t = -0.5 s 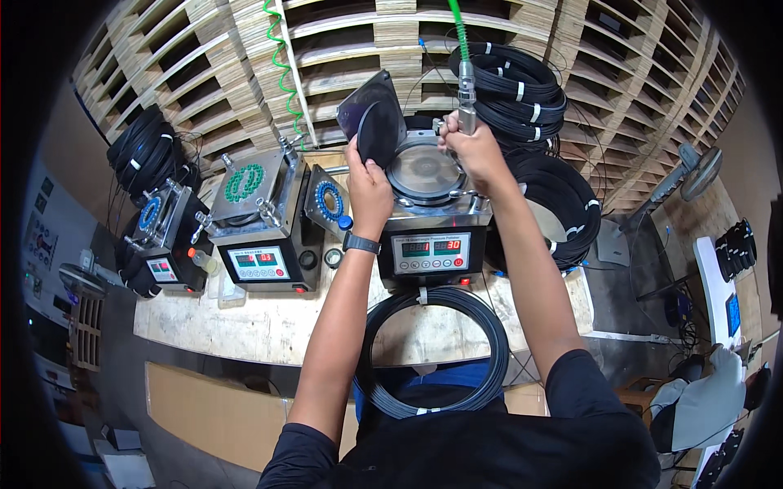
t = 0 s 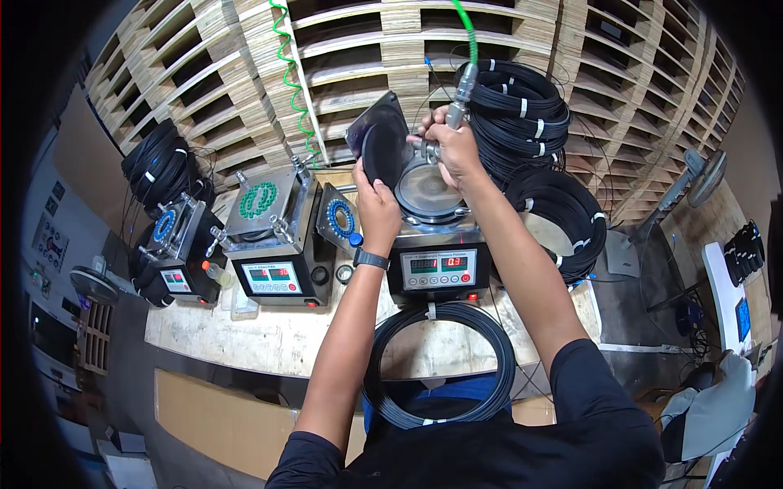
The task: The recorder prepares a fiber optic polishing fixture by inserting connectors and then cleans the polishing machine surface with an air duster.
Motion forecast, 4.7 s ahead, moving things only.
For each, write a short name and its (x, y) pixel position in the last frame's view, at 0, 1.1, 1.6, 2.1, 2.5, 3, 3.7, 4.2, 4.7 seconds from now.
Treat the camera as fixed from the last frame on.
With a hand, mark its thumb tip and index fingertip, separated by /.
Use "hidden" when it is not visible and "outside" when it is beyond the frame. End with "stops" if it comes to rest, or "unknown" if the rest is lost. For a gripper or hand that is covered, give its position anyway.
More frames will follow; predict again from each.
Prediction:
round polishing pad with purple film: (383, 153) (436, 169) (422, 160) (423, 154) (439, 185) stops
metal air duster gun with green hose: (454, 119) (476, 129) (485, 139) (485, 135) (506, 135) (499, 139) (492, 117) (442, 126) (460, 110)
left hand: (378, 181)/(362, 155) (428, 193)/(419, 180) (406, 179)/(404, 168) (405, 180)/(406, 167) (434, 210)/(422, 189) (433, 204)/(418, 190) (397, 199)/(389, 175) (400, 201)/(383, 169) (403, 199)/(384, 168)
right hand: (425, 129)/(432, 122) (461, 137)/(463, 140) (466, 162)/(460, 155) (463, 150)/(458, 147) (481, 148)/(474, 148) (481, 158)/(471, 150) (464, 142)/(458, 128) (426, 146)/(420, 143) (442, 134)/(438, 127)

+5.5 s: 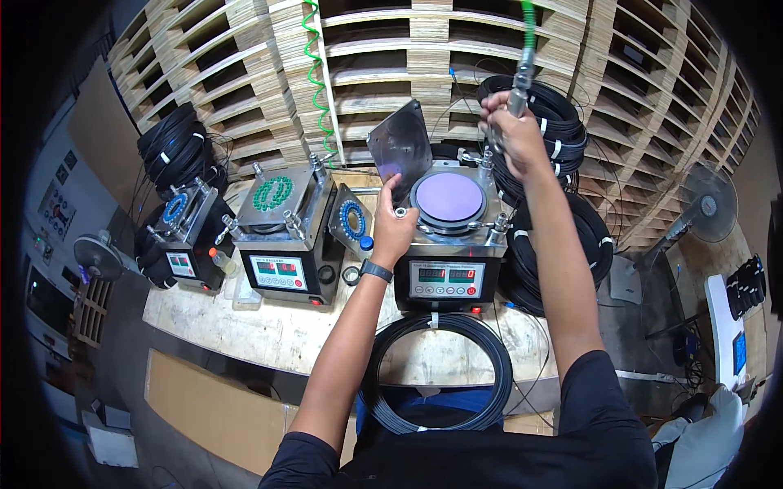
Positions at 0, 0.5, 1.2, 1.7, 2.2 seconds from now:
metal air duster gun with green hose: (515, 105) (562, 165) (481, 136) (511, 123) (550, 163)
right hand: (488, 117)/(490, 108) (545, 190)/(543, 183) (466, 162)/(463, 154) (500, 139)/(497, 138) (534, 194)/(528, 190)

